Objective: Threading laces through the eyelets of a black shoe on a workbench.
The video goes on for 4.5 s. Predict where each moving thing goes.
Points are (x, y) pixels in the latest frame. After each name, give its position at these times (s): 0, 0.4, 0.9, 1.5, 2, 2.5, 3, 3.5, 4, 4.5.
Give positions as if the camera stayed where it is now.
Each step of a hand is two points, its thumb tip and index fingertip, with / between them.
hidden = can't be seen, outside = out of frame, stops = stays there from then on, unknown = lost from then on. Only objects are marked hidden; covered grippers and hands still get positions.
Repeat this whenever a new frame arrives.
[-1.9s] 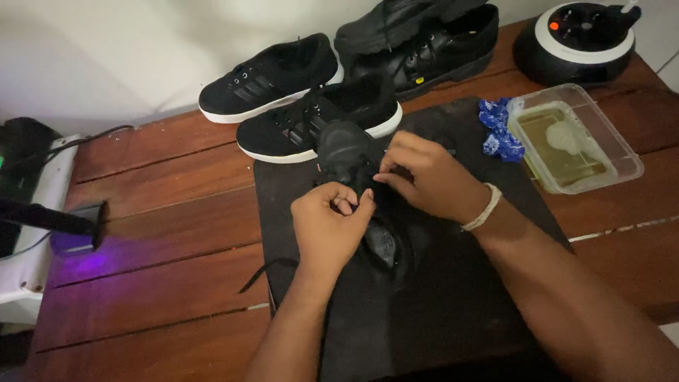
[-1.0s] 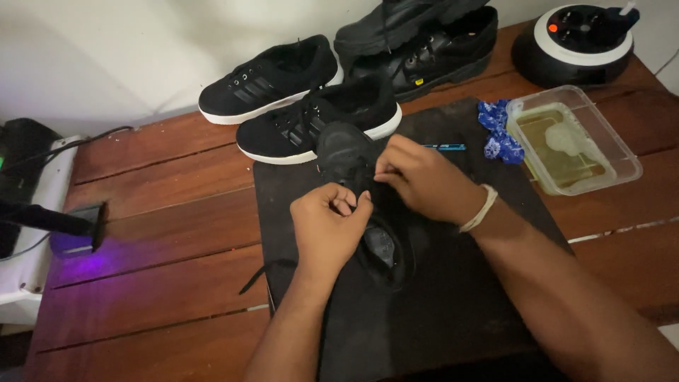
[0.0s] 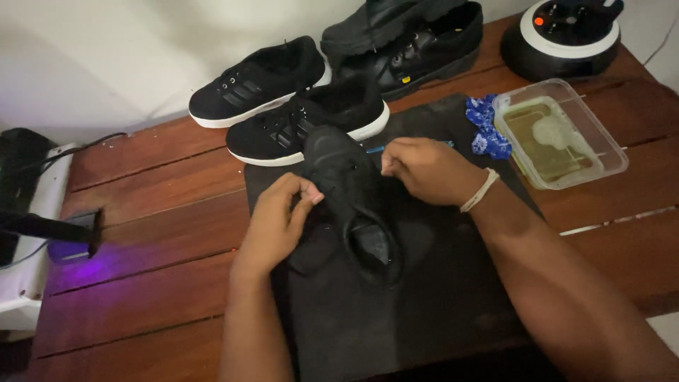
black shoelace: (345, 187) (340, 189) (340, 187) (343, 189) (343, 188) (336, 192) (325, 191) (330, 195) stops
left hand: (318, 193)/(317, 197) (296, 203)/(297, 206) (258, 167)/(274, 188) (245, 164)/(262, 188) (243, 162)/(255, 183) (355, 229)/(329, 210) (315, 216)/(322, 215) (319, 221)/(331, 209) (324, 221)/(335, 209) (331, 200)/(334, 203)
right hand: (384, 167)/(394, 170) (390, 158)/(398, 164) (447, 83)/(443, 101) (463, 175)/(459, 166) (431, 135)/(435, 130) (348, 190)/(345, 190) (341, 189)/(331, 193) (339, 191)/(340, 190) (347, 192)/(351, 201) (342, 194)/(338, 200)

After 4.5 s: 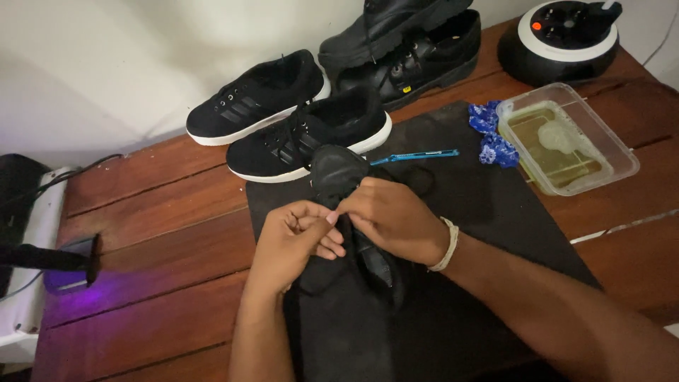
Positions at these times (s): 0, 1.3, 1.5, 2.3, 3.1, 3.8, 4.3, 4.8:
black shoelace: (337, 213) (324, 220) (322, 221) (294, 228) (311, 227) (252, 205) (288, 254) (270, 229)
left hand: (336, 218)/(340, 219) (312, 228)/(313, 226) (327, 219)/(315, 199) (67, 290)/(74, 294) (309, 222)/(308, 227) (188, 204)/(192, 219) (275, 306)/(268, 285) (241, 223)/(250, 226)
right hand: (347, 210)/(343, 216) (356, 209)/(354, 224) (356, 210)/(354, 224) (354, 203)/(362, 216) (355, 204)/(363, 213) (359, 202)/(370, 217) (368, 205)/(373, 214) (365, 211)/(360, 215)

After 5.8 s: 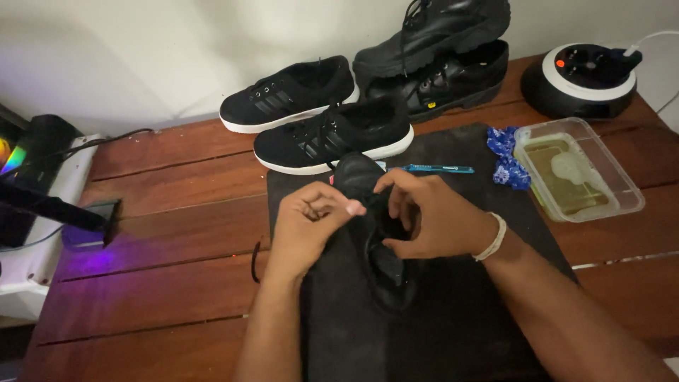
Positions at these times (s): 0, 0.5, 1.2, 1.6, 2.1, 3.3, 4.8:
black shoelace: (355, 207) (367, 212) (370, 207) (379, 203) (387, 206) stops
left hand: (363, 206)/(353, 200) (361, 212)/(374, 202) (365, 206)/(371, 200) (367, 204)/(377, 199) (381, 211)/(388, 202) (377, 201)/(382, 198) (369, 207)/(380, 208)
right hand: (386, 247)/(374, 193) (394, 216)/(381, 196) (391, 213)/(388, 197) (396, 212)/(390, 201) (397, 212)/(391, 201) (389, 214)/(388, 204) (397, 197)/(398, 201)

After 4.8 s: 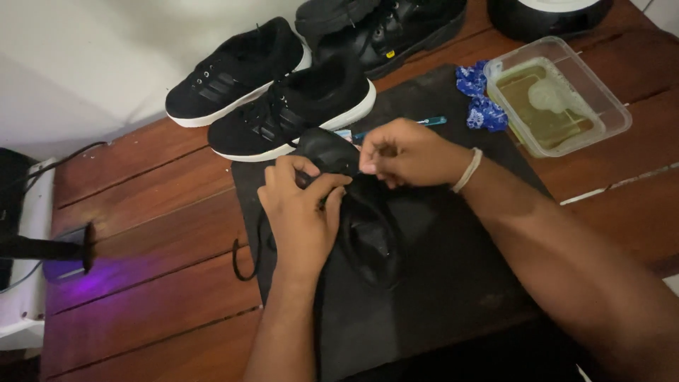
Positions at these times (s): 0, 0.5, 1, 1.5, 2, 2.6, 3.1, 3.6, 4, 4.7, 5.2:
black shoelace: (356, 177) (361, 178) (358, 179) (352, 182) (360, 174) (357, 176) (336, 184) (336, 184) (334, 186) stops
left hand: (335, 187)/(345, 187) (334, 190)/(342, 190) (333, 192)/(339, 191) (333, 191)/(341, 192) (332, 193)/(340, 192) (334, 191)/(343, 190) (313, 201)/(311, 189) (308, 195)/(310, 196) (305, 207)/(304, 203) (304, 209)/(301, 213) (304, 197)/(324, 177)
right hand: (366, 169)/(367, 172) (442, 112)/(453, 117) (386, 139)/(391, 145) (370, 187)/(362, 177) (433, 114)/(430, 106) (385, 146)/(389, 150) (367, 177)/(362, 163) (360, 172)/(358, 172) (361, 171)/(363, 173) (369, 173)/(366, 177) (355, 193)/(352, 195)

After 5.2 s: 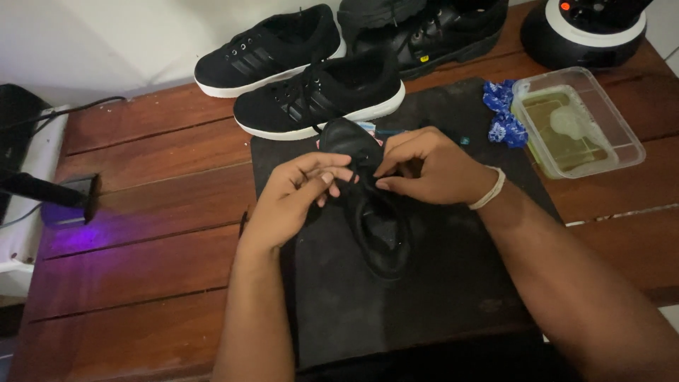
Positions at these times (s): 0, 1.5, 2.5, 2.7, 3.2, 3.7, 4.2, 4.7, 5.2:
black shoelace: (361, 175) (355, 171) (343, 169) (344, 168) (352, 170) (347, 176) (350, 172) (345, 175) (331, 172)
left hand: (329, 176)/(350, 159) (344, 169)/(341, 176) (334, 163)/(337, 171) (334, 161)/(335, 170) (347, 168)/(333, 173) (342, 180)/(342, 181) (349, 174)/(344, 175) (345, 190)/(338, 186) (336, 175)/(324, 181)
right hand: (378, 181)/(375, 182) (372, 166)/(371, 169) (365, 200)/(352, 162) (365, 197)/(351, 161) (367, 198)/(350, 164) (366, 198)/(356, 170) (366, 199)/(358, 167) (369, 197)/(360, 173) (370, 187)/(360, 172)

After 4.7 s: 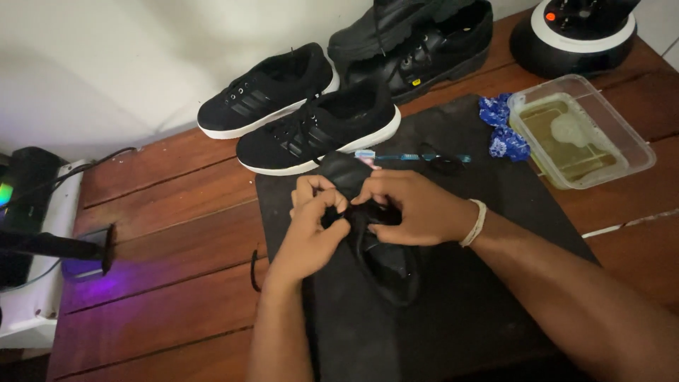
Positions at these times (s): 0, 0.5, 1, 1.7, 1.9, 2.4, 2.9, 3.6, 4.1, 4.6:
black shoelace: (346, 209) (332, 208) (321, 211) (302, 214) (312, 228) (294, 199) (262, 200) (271, 233) (335, 212) (343, 208)
left hand: (347, 223)/(340, 220) (337, 211)/(325, 218) (281, 211)/(310, 216) (245, 201)/(269, 223) (264, 213)/(314, 233) (109, 274)/(208, 226) (60, 310)/(72, 225) (139, 245)/(169, 178) (336, 221)/(332, 208) (323, 220)/(325, 223)
right hand: (372, 228)/(360, 205) (372, 218)/(360, 205) (371, 215)/(358, 205) (377, 202)/(367, 206) (378, 203)/(364, 209) (383, 201)/(384, 210) (381, 196)/(388, 209) (374, 200)/(365, 192) (371, 196)/(368, 197) (398, 193)/(397, 199)

